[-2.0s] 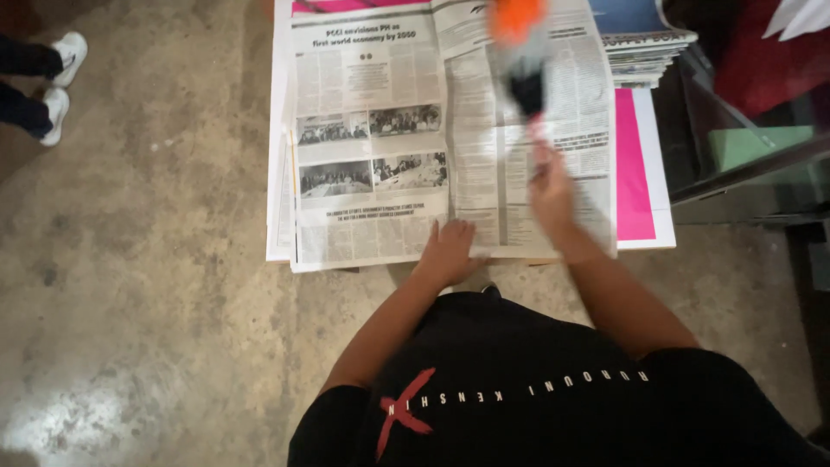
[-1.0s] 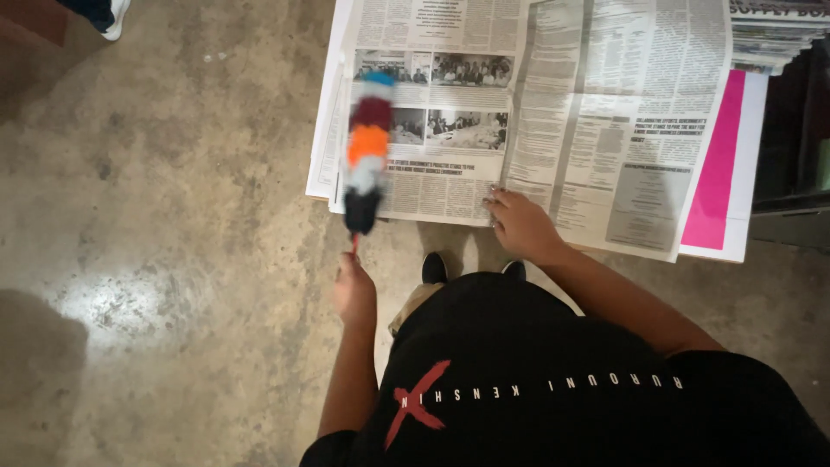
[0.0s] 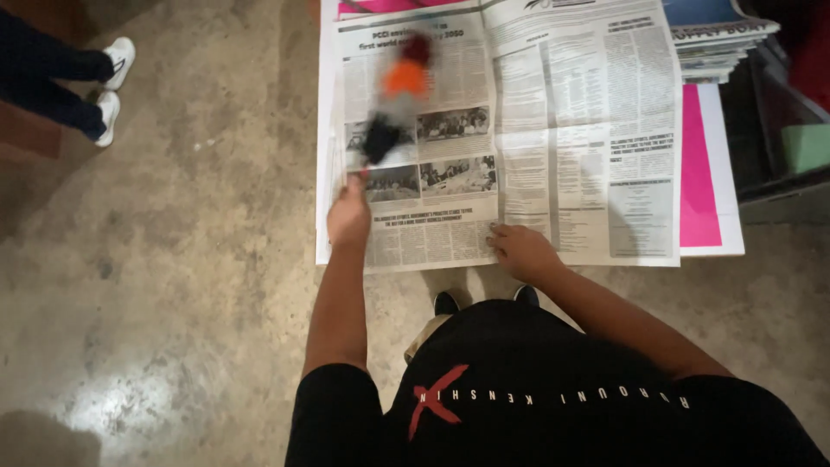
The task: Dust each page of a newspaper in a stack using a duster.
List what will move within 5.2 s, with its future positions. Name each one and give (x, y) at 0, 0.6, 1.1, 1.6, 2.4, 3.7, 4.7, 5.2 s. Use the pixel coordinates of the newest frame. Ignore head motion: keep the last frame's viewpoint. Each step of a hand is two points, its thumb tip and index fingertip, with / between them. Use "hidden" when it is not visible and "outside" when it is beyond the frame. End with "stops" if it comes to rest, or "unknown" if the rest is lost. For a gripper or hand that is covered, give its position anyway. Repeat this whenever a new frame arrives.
multicolored feather duster: (399, 93) (433, 53) (682, 37) (750, 53) (772, 41) stops
open newspaper: (495, 130) (495, 130) (495, 130) (494, 124) (500, 123) (517, 128) stops
left hand: (353, 188)/(351, 188) (451, 200)/(446, 176) (549, 264)/(555, 231) (539, 253)/(535, 247) (533, 220)/(526, 215) (389, 235)/(385, 238) (411, 224)/(392, 211) (505, 184)/(487, 146)
right hand: (498, 251)/(491, 243) (491, 247)/(488, 223) (656, 188)/(652, 176) (674, 199)/(703, 166) (664, 159)/(671, 152) (615, 98)/(613, 85) (625, 98)/(624, 73) (646, 104)/(661, 75)

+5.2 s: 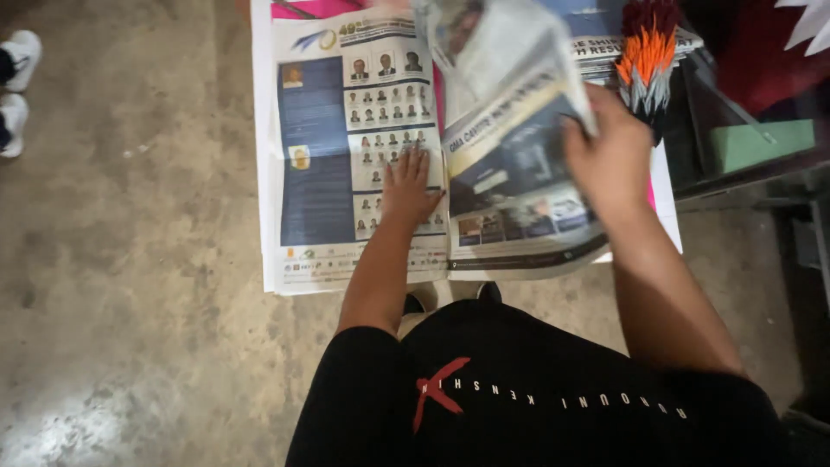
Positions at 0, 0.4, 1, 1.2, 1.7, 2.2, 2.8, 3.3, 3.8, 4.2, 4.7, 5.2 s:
multicolored feather duster: (646, 70) (646, 70) (646, 70) (646, 70) (705, 77) (550, 196) (546, 198) (562, 118) (494, 115) (370, 147) (338, 215) (327, 176)
open newspaper: (441, 136) (462, 145) (480, 147) (481, 141) (460, 149) stops
left hand: (444, 189)/(424, 149) (464, 184)/(449, 136) (494, 209)/(489, 169) (507, 259)/(498, 218) (499, 269)/(496, 233) (482, 283)/(488, 249) (478, 280)/(489, 253) (473, 276)/(485, 250) (503, 256)/(497, 233) (403, 267)/(401, 257) (335, 322)/(335, 324) (300, 281)/(298, 275)
right hand: (565, 121)/(579, 92) (577, 142)/(580, 122) (669, 177)/(686, 159) (680, 181)/(693, 167) (656, 194)/(656, 195) (568, 305)/(566, 279) (568, 304)/(567, 280) (586, 218)/(583, 185) (534, 229)/(531, 198) (462, 253)/(449, 227) (455, 262)/(441, 242) (454, 269)/(439, 248)

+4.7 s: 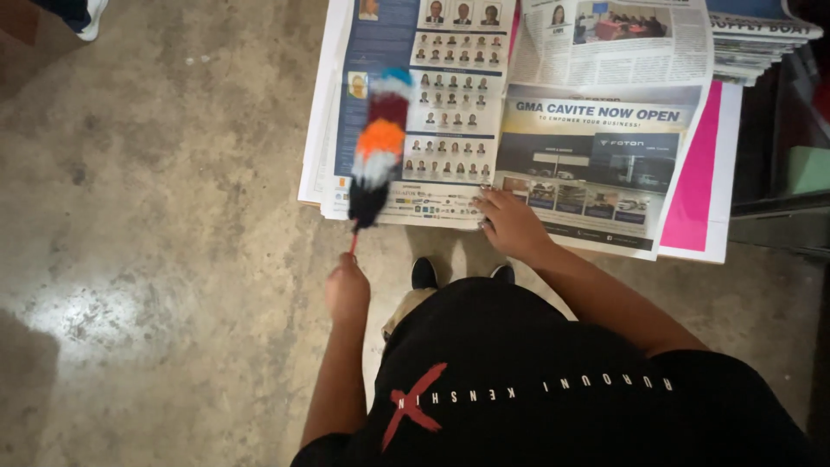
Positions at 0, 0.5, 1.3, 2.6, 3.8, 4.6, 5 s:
multicolored feather duster: (379, 149) (376, 107) outside (750, 43) (754, 59) stops
open newspaper: (503, 99) (503, 99) (503, 99) (503, 99) (497, 92) (498, 116) (497, 114)
left hand: (355, 260)/(354, 262) (329, 212)/(328, 207) (434, 152)/(441, 144) (514, 224)/(516, 222) (527, 224)/(521, 200) (418, 197)/(418, 196) (391, 203)/(390, 199)
right hand: (485, 226)/(475, 203) (482, 232)/(472, 209) (484, 230)/(481, 202) (687, 197)/(709, 170) (664, 150)/(674, 151) (661, 122)/(732, 78) (688, 119)/(691, 104)

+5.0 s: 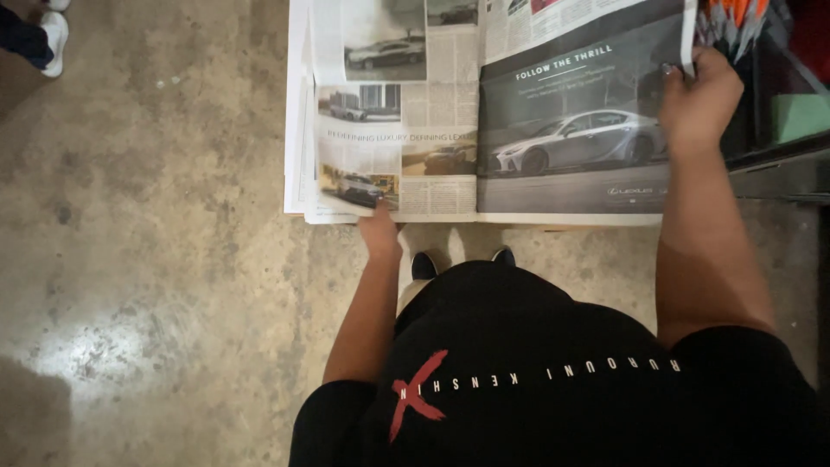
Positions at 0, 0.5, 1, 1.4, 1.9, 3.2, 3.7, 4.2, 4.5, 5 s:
multicolored feather duster: (737, 18) (737, 18) (737, 18) (727, 12) (741, 27) (560, 117) outside (457, 46) (403, 81) (321, 172)
open newspaper: (480, 93) (480, 85) (473, 84) stops
left hand: (380, 197)/(379, 193) (327, 201)/(322, 203) (334, 200)/(303, 195) (489, 224)/(498, 191) (485, 233)/(499, 201) (473, 231)/(496, 203) (474, 220)/(498, 194) (514, 162)/(514, 151) (428, 187)/(428, 184) (326, 261)/(322, 264)
right hand: (678, 79)/(679, 64) (662, 55)/(661, 36) (706, 98)/(737, 75) (669, 138)/(681, 131) (664, 140)/(664, 137) (578, 223)/(581, 201) (639, 103)/(644, 71) (514, 165)/(517, 135) (473, 198)/(457, 169) (460, 195)/(446, 174)

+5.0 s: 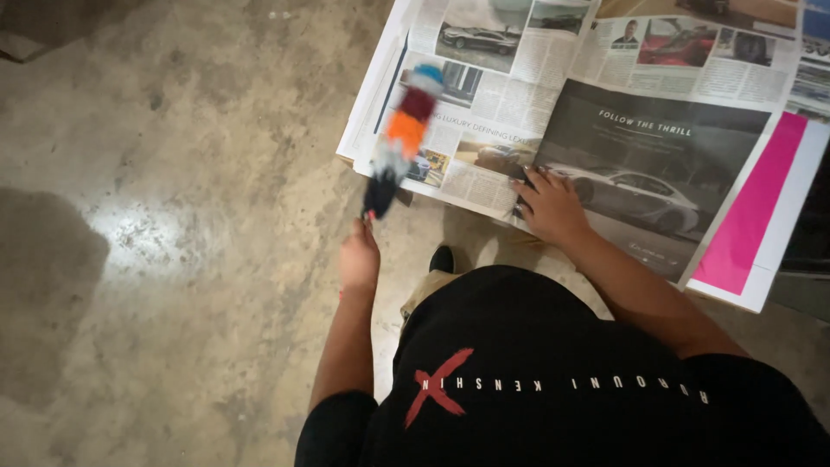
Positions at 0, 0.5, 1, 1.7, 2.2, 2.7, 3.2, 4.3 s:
multicolored feather duster: (402, 140) (410, 96) (460, 21) outside (732, 52) outside outside outside
open newspaper: (558, 99) (558, 99) (558, 99) (558, 99) (558, 99) (558, 99) (582, 89) (618, 95)
left hand: (373, 225)/(368, 227) (373, 183)/(370, 178) (406, 101)/(406, 102) (456, 104)/(463, 95) (571, 237)/(594, 208) (557, 237)/(561, 238) (568, 233)/(564, 230) (519, 185)/(516, 169)
right hand: (523, 208)/(516, 184) (518, 215)/(511, 189) (520, 221)/(513, 199) (523, 221)/(521, 204) (668, 227)/(671, 218) (746, 246)/(776, 225) (722, 216)/(732, 215) (668, 121)/(686, 87)

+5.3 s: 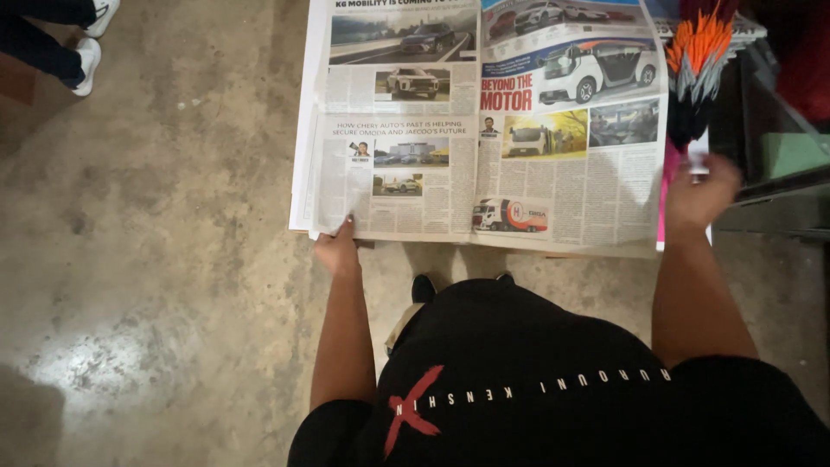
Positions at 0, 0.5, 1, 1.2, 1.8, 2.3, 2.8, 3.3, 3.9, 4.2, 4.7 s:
multicolored feather duster: (698, 60) (708, 58) (519, 200) (595, 212) (571, 116) outside (371, 102) (375, 189) (342, 100) (404, 75) (499, 0)
left hand: (347, 218)/(343, 219) (335, 223)/(335, 227) (451, 240)/(455, 216) (480, 254)/(496, 233) (477, 245)/(494, 233) (481, 245)/(493, 225) (456, 205)/(460, 203) (344, 287)/(344, 281) (322, 202)/(323, 198) (346, 162)/(346, 159) (494, 181)/(496, 163)
right hand: (676, 167)/(688, 164) (675, 182)/(673, 178) (579, 301)/(574, 269) (616, 326)/(610, 300) (599, 227)/(596, 197) (660, 144)/(662, 114) (485, 225)/(477, 191) (473, 230)/(462, 208) (476, 234)/(465, 213) (479, 236)/(469, 214) (503, 208)/(500, 190)

